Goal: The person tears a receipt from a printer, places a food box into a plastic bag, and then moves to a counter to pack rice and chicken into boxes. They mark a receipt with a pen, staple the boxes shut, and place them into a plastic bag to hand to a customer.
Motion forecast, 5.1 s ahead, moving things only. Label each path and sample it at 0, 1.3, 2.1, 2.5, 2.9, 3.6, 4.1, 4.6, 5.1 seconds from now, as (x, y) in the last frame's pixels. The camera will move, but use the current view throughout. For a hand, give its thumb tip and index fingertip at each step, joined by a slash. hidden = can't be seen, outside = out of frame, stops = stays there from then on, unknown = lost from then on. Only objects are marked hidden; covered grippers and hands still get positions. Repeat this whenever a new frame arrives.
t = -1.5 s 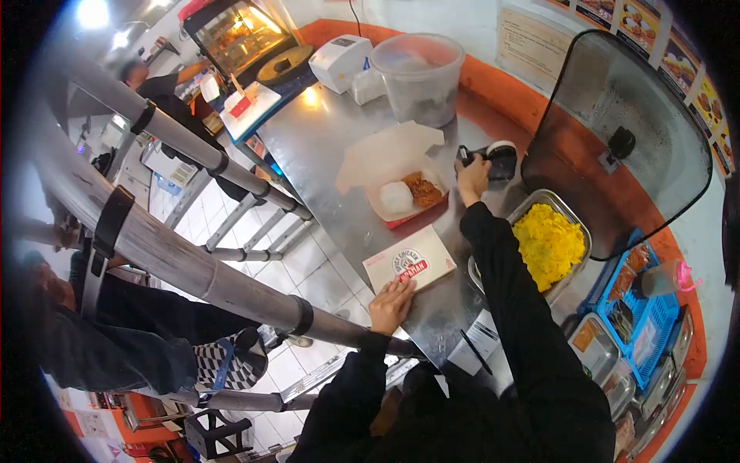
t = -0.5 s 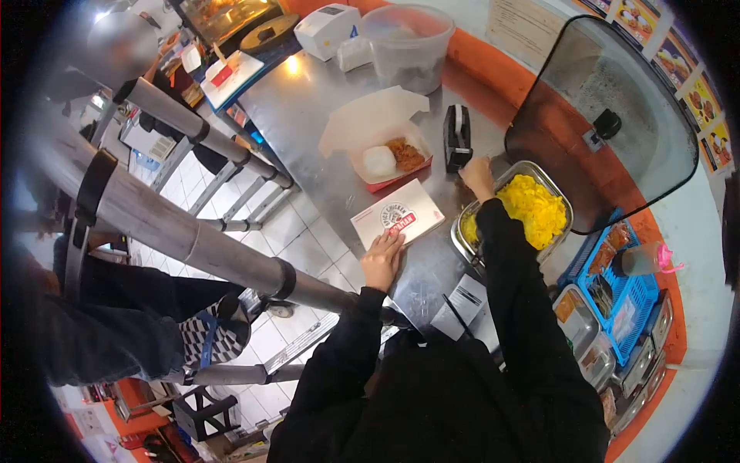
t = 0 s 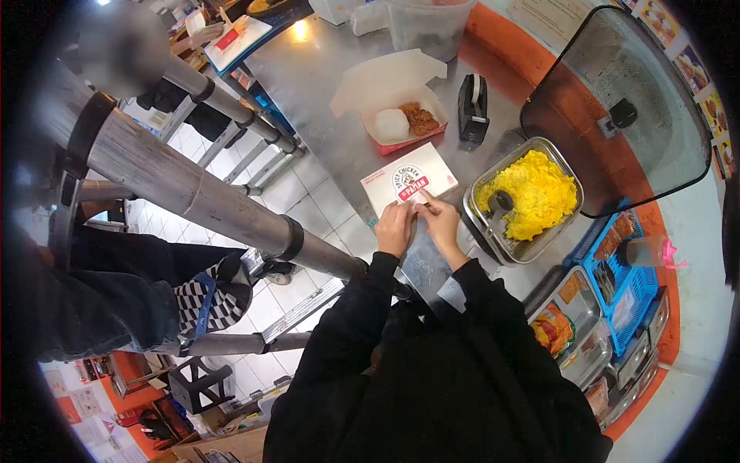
cream and red food box (plain lid): (409, 183) hidden (417, 202) stops
cream and red food box with rice and chicken: (405, 120) (410, 182) (414, 187) (411, 176) (411, 173) stops
left hand: (412, 211)/(411, 201) (368, 193)/(358, 195) (366, 177)/(373, 159) (398, 205)/(388, 176) (399, 207)/(406, 188) (414, 199)/(419, 189) (417, 198)/(416, 191) (427, 195)/(422, 195) (426, 193)/(424, 194)
right hand: (418, 206)/(420, 191) (451, 121)/(459, 80) (445, 153)/(436, 138) (447, 187)/(434, 155) (452, 172)/(447, 158) (470, 130)/(469, 132) (435, 191)/(433, 174) (473, 130)/(478, 123) (468, 111)/(471, 112)

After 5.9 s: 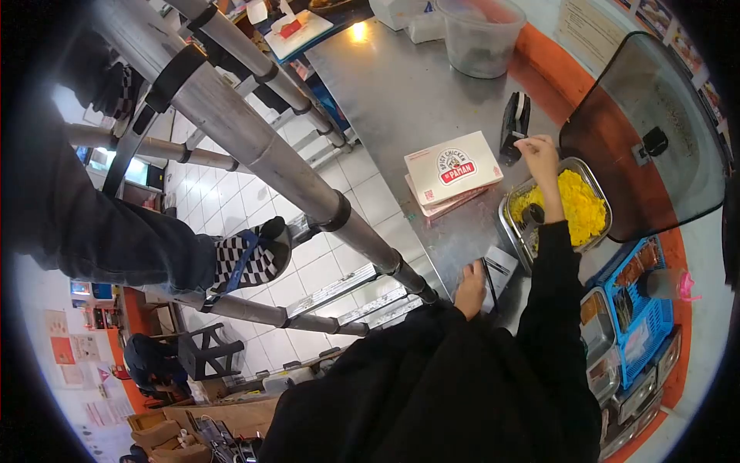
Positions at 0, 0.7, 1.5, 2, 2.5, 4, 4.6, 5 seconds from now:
cream and red food box (plain lid): (449, 201) (449, 201) (406, 254) hidden hidden hidden (289, 433) (293, 432)
cream and red food box with rice and chicken: (453, 168) (453, 168) (459, 232) (293, 423) (304, 446) (289, 441) (294, 442) (299, 445)
white printed receipt: (493, 275) (447, 168) (466, 258) (292, 438) (305, 450) (291, 449) (295, 450) (298, 450)
left hand: (482, 289)/(476, 262) (449, 187)/(438, 163) (449, 294)/(381, 256) (305, 442)/(302, 441) (313, 447)/(320, 447) (296, 446)/(305, 444) (299, 446)/(308, 447) (302, 448)/(314, 449)
right hand: (520, 145)/(522, 144) (465, 175)/(467, 128) (509, 240)/(496, 215) (294, 428)/(281, 412) (291, 448)/(285, 443) (272, 328)/(269, 326) (227, 420)/(220, 425) (228, 433)/(221, 433)

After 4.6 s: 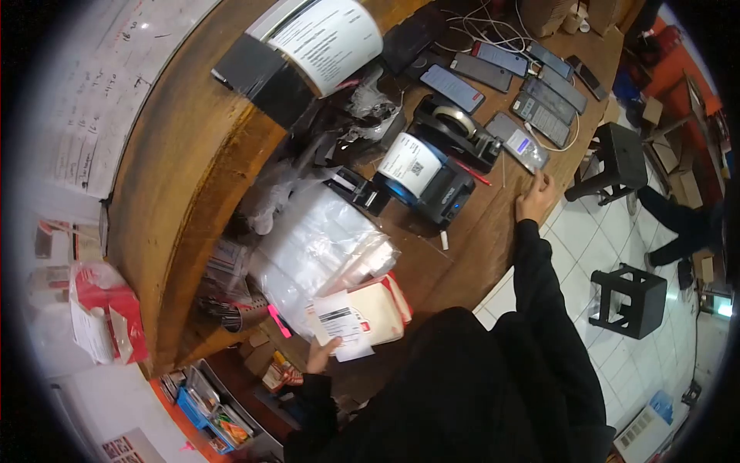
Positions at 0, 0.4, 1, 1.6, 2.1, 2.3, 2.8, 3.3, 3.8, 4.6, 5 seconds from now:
cream and red food box (plain lid): (384, 303) (383, 297) (384, 291) hidden hidden hidden hidden hidden (403, 275) stops
cream and red food box with rice and chicken: (361, 315) (354, 314) (352, 312) (371, 301) (388, 294) stops
white printed receipt: (342, 325) (340, 328) (341, 324) (362, 317) (376, 309) stops
clear plastic bag: hidden hidden hidden hidden (321, 257) (325, 249) (334, 260) (435, 183) (595, 207) (595, 235) (582, 223)
left hand: (339, 340)/(335, 327) (335, 337)/(329, 324) (335, 334)/(331, 322) (358, 326)/(356, 314) (337, 318)/(339, 313) (326, 294)/(325, 287) (338, 278)/(329, 263) (403, 288)/(338, 225) (551, 279)/(533, 267) (597, 225)/(595, 220) (591, 217)/(589, 219)
right hand: (525, 189)/(536, 169) (515, 157)/(528, 142) (511, 205)/(528, 183) (510, 203)/(525, 185) (331, 256)/(324, 258) (328, 255)/(325, 252) (308, 255)/(311, 254) (486, 54)/(427, 98) (609, 88)/(600, 112) (624, 223)/(617, 212) (617, 244)/(609, 221)

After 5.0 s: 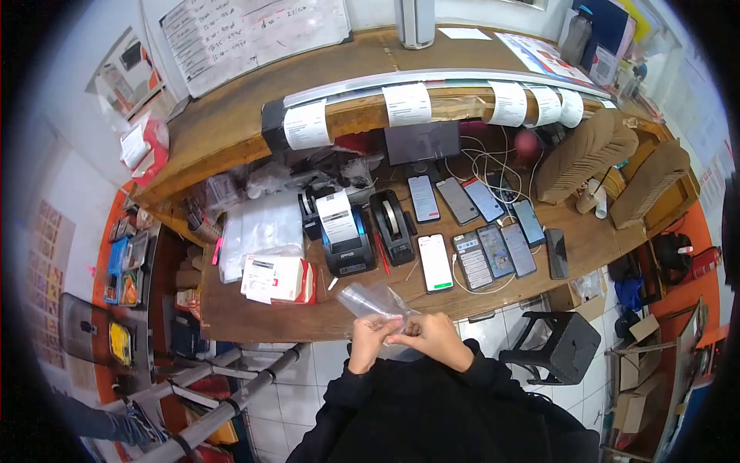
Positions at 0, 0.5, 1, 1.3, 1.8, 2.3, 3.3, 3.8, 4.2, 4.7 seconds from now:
cream and red food box (plain lid): (303, 284) (303, 284) (303, 284) (303, 284) (303, 284) (297, 283) (288, 264) (309, 310) (304, 307) (290, 312)
cream and red food box with rice and chicken: (274, 278) (274, 278) (274, 278) (266, 278) (229, 295) (228, 299) stops
white printed receipt: (260, 279) (260, 279) (260, 279) (255, 284) (214, 302) stops
clear plastic bag: (379, 310) (358, 291) (322, 299) (301, 313) (301, 291) (295, 320) (294, 327) (286, 296) (264, 290) (263, 311)
left hand: (396, 317)/(399, 321) (275, 307)/(264, 323) (266, 293)/(261, 287) (299, 327)/(296, 314) (296, 345)/(297, 333) (301, 340)/(299, 316) (258, 314)/(246, 285) (258, 320)/(254, 285) (223, 302)/(208, 280) (233, 331)/(234, 322)
right hand: (390, 342)/(413, 334) (473, 267)/(484, 272) (403, 324)/(405, 318) (252, 300)/(242, 265) (217, 316)/(194, 290) (279, 303)/(257, 264) (256, 273)/(289, 232) (298, 321)/(272, 298) (304, 297)/(291, 286) (210, 296)/(207, 278)

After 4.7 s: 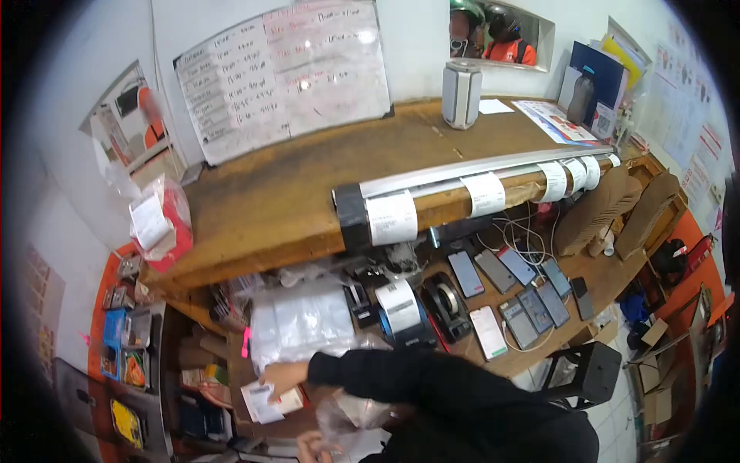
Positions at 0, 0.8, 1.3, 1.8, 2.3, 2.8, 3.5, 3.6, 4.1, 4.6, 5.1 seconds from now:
cream and red food box with rice and chicken: (274, 398) (317, 383) (378, 387) (361, 384) (354, 381) (357, 383) stops
white printed receipt: (261, 402) (319, 399) (357, 393) (350, 387) (344, 383) (347, 386) (349, 385) (350, 385) (351, 384) (351, 388) (350, 390)
clear plastic bag: (356, 417) (332, 424) (346, 391) (326, 376) (311, 369) (318, 374) (322, 384) (316, 379) (318, 368) (334, 375) (340, 392)
left hand: (325, 444)/(321, 434) (316, 459)/(301, 426) (328, 429)/(308, 387) (301, 421)/(280, 381) (301, 426)/(284, 389) (299, 426)/(280, 389) (303, 429)/(279, 391) (303, 430)/(278, 390) (300, 420)/(280, 383) (311, 415)/(285, 379) (314, 407)/(304, 405)
right hand: (276, 407)/(263, 385) (288, 382)/(272, 368) (361, 410)/(328, 402) (347, 337)/(341, 339) (311, 252)/(310, 245) (316, 262)/(314, 255) (317, 346)/(315, 348) (301, 293)/(298, 291) (320, 246)/(320, 239) (324, 371)/(323, 369) (418, 388)/(410, 379)

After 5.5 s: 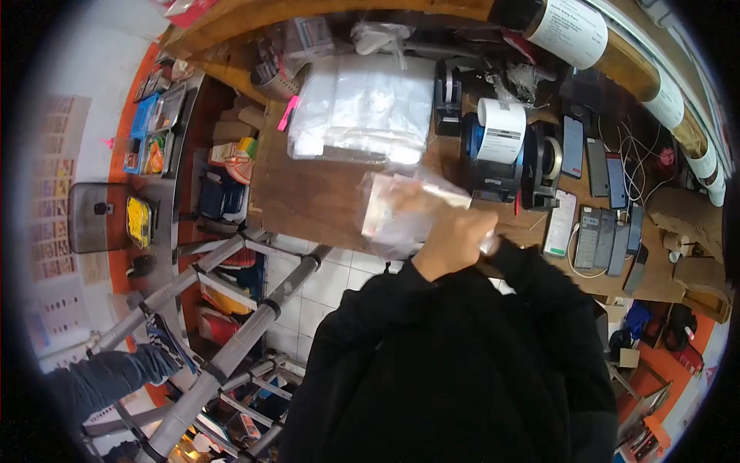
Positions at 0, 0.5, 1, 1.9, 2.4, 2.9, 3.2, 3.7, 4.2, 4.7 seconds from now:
cream and red food box with rice and chicken: (410, 211) (417, 201) (408, 202) (400, 191) (407, 199) (406, 199) (409, 204) (406, 212) (404, 213) (412, 217)
white printed receipt: (401, 206) (417, 192) (408, 197) (400, 189) (403, 194) (403, 195) (404, 197) (402, 204) (405, 206) (411, 217)
clear plastic bag: (414, 214) (410, 205) (404, 211) (393, 197) (399, 203) (399, 200) (402, 203) (399, 209) (398, 213) (405, 211)
left hand: (468, 233)/(473, 223) (412, 211)/(368, 192) (389, 207)/(380, 196) (388, 207)/(383, 196) (388, 207)/(388, 203) (393, 211)/(383, 200) (402, 207)/(392, 195) (389, 205)/(381, 194) (384, 204)/(383, 197) (391, 210)/(389, 193)
right hand: (421, 225)/(418, 201) (381, 219)/(375, 207) (534, 177)/(520, 168) (447, 224)/(430, 208) (533, 97)/(522, 90) (522, 87)/(524, 77) (510, 91)/(513, 88) (521, 80)/(523, 82) (536, 108)/(535, 102) (418, 206)/(418, 201)

